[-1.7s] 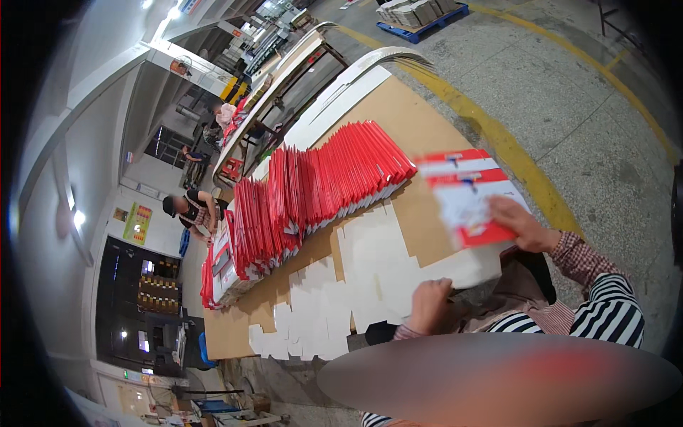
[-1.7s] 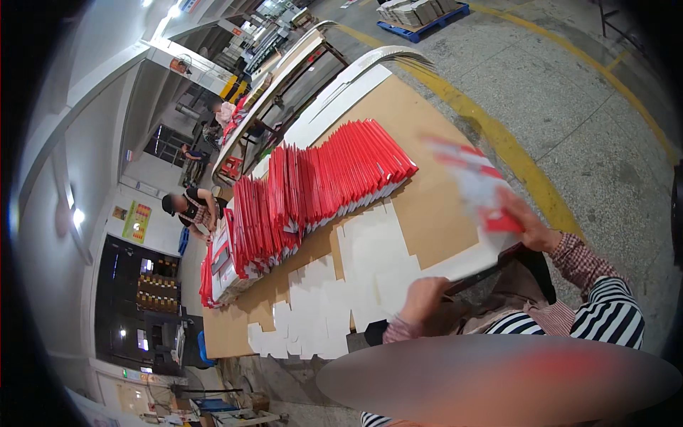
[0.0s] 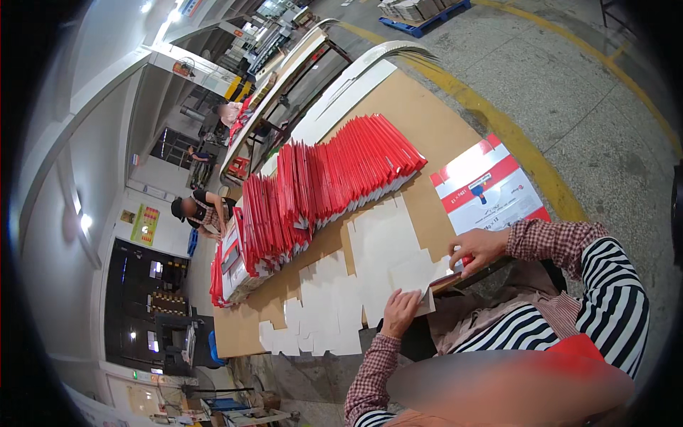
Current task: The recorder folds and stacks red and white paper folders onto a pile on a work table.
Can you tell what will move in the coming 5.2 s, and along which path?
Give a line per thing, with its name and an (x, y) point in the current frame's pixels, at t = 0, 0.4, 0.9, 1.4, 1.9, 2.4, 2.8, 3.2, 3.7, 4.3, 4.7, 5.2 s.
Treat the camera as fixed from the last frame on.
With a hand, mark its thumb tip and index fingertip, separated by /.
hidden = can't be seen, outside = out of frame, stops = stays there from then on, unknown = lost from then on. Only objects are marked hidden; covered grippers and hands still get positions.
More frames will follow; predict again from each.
red and white paper folder: (486, 203) (488, 203) (486, 203) (482, 208) (474, 209) (475, 204) (497, 169) (482, 169) (407, 136) stops
red and white paper folder: (384, 246) (384, 246) (384, 246) (384, 246) (384, 246) (384, 246) (384, 246) (398, 246) (415, 233) (441, 211) (476, 207) (477, 203)
left hand: (421, 304)/(421, 289) (407, 282)/(385, 279) (396, 286)/(392, 285) (462, 276)/(436, 233) (469, 270)/(442, 236) (461, 250)/(451, 228) (481, 228)/(464, 208) (440, 272)/(417, 257) unknown
right hand: (465, 278)/(454, 268) (455, 280)/(447, 266) (456, 282)/(448, 269) (490, 261)/(468, 236) (490, 263)/(470, 233) (513, 234)/(505, 213) (505, 225)/(506, 203) (529, 126)/(514, 113) (420, 118)/(420, 113) (511, 274)/(483, 243) (525, 275)/(510, 243) (523, 226)/(525, 220)

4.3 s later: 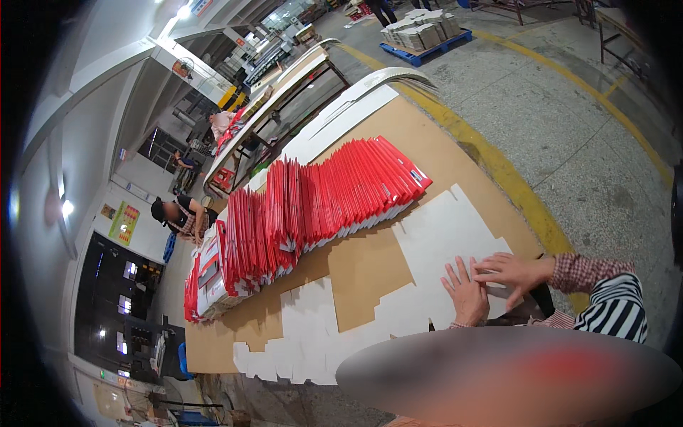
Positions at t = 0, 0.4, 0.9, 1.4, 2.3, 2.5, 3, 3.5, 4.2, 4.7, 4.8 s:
red and white paper folder: (448, 246) (482, 239) (482, 236) (491, 232) (493, 229) (519, 219) (479, 228) (472, 243) (475, 245) (476, 250) (481, 246)
left hand: (481, 278)/(468, 258) (485, 269)/(484, 240) (453, 295)/(452, 289) (473, 305)/(474, 283) (499, 307)/(485, 271) (519, 307)/(503, 263) (444, 313)/(441, 306) (416, 307)/(406, 305) (401, 342)/(381, 339) (421, 328)/(407, 320) (454, 317)/(433, 293)
right hand: (504, 307)/(478, 277) (518, 307)/(504, 276) (518, 260)/(520, 254) (506, 288)/(493, 272) (538, 248)/(542, 221) (557, 230)/(555, 216) (503, 267)/(483, 246) (487, 282)/(480, 265) (465, 323)/(446, 309) (465, 329)/(445, 314) (473, 325)/(454, 308)

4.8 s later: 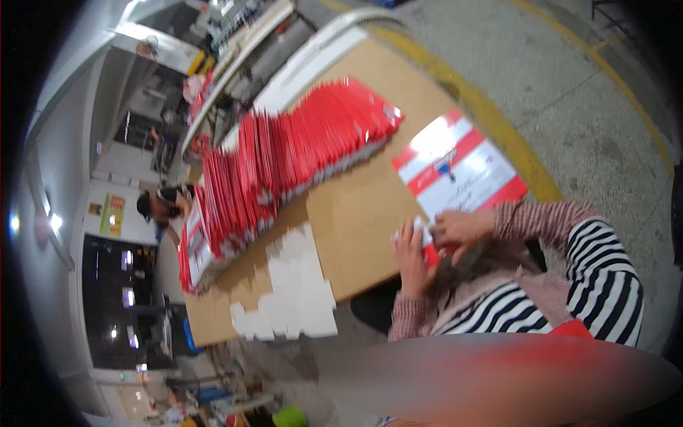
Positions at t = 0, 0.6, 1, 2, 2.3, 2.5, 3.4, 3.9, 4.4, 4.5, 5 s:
red and white paper folder: (457, 181) (453, 175) (456, 172) (472, 174) (431, 75) (384, 117) (347, 130) (348, 129) (350, 136) stops
stack of folded red folders: (290, 149) (290, 149) (290, 149) (290, 149) (290, 149) (290, 149) (272, 159) stops
left hand: (435, 257)/(411, 232) (448, 240)/(414, 211) (434, 220)/(421, 198) (400, 226)/(373, 219) (402, 224)/(375, 218) (391, 215)/(368, 208) (353, 160)/(334, 163) (355, 159)/(331, 162) (350, 162)/(330, 166) (347, 177)/(329, 177) (340, 320)/(320, 315)
right hand: (455, 265)/(435, 248) (462, 240)/(442, 211) (484, 201)/(476, 182) (513, 127)/(495, 110) (412, 93)/(404, 85) (377, 110)/(379, 107) (313, 152)/(315, 129) (337, 159)/(327, 139) (404, 203)/(394, 192) (397, 207)/(387, 198) (395, 206)/(389, 198)

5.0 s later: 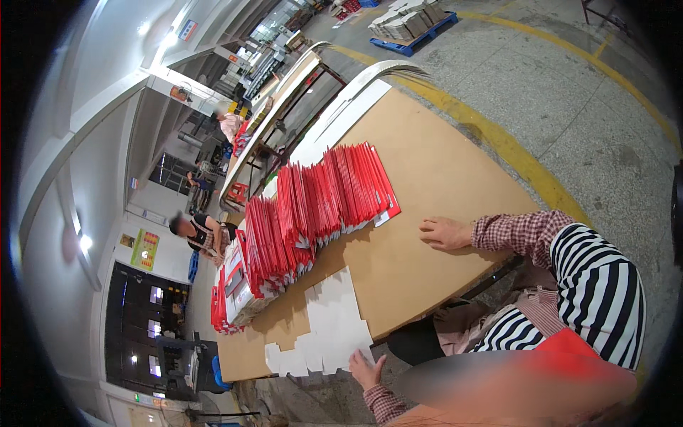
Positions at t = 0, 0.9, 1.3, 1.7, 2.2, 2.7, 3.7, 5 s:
red and white paper folder: (335, 320) (471, 222) (490, 202) (476, 198) (489, 200) (492, 196) (465, 226) (460, 221)
left hand: (377, 357)/(358, 352) (509, 288)/(503, 259) (486, 279)/(482, 257) (480, 252)/(476, 239) (459, 270)/(452, 263) (517, 277)/(494, 238) (433, 301)/(425, 296) (470, 283)/(435, 254)
right hand: (431, 247)/(425, 240) (521, 243)/(518, 242) (542, 223)/(538, 216) (510, 216)/(500, 189) (508, 254)/(496, 242) (549, 202)/(551, 183) (492, 256)/(485, 241) (482, 263)/(459, 245)

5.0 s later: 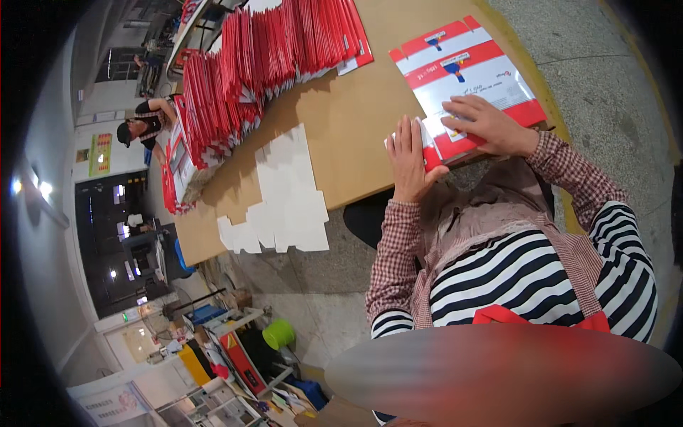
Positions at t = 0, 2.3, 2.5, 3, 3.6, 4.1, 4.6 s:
red and white paper folder: (470, 91) (359, 18) (353, 27) stops
red and white paper folder: (289, 190) (289, 190) (292, 196) (321, 171) (496, 89) (483, 62) (491, 63)
left hand: (453, 168)/(413, 122) (368, 174)/(348, 168) (329, 216)/(309, 219) (369, 198)/(366, 199) (480, 144)/(475, 137) (489, 131)/(483, 119) (506, 125)/(492, 107)
right hand: (469, 148)/(446, 119) (383, 14)/(384, 10) (408, 29)/(404, 26) (440, 120)/(409, 99) (568, 122)/(563, 112) (550, 77)/(547, 53) (528, 82)/(519, 58)

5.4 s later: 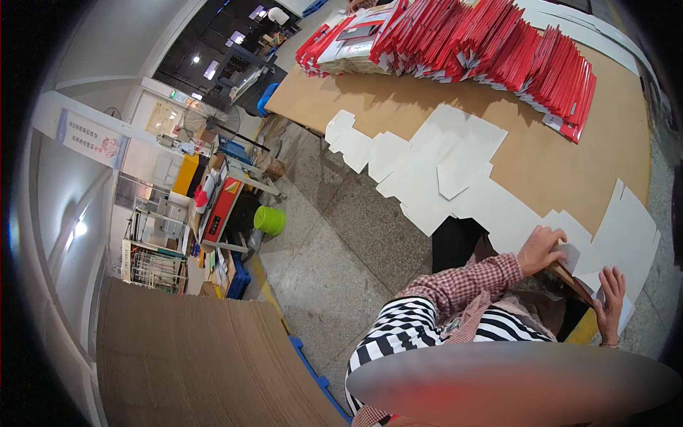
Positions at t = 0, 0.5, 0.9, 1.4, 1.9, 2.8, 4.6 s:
red and white paper folder: (619, 246) (621, 248) (626, 274) (607, 226) (599, 233) (597, 243) (603, 211)
left hand: (559, 260)/(564, 243) (565, 316)/(592, 271) (557, 347)/(597, 306) (548, 241)/(543, 231) (521, 237)/(524, 226) (535, 247)/(532, 224) (520, 219)/(515, 188)
right hand: (594, 298)/(603, 273) (609, 303)/(627, 286) (614, 296)/(627, 281) (596, 277)/(610, 253) (556, 249)/(561, 232) (544, 273)/(549, 252) (626, 279)/(636, 254)

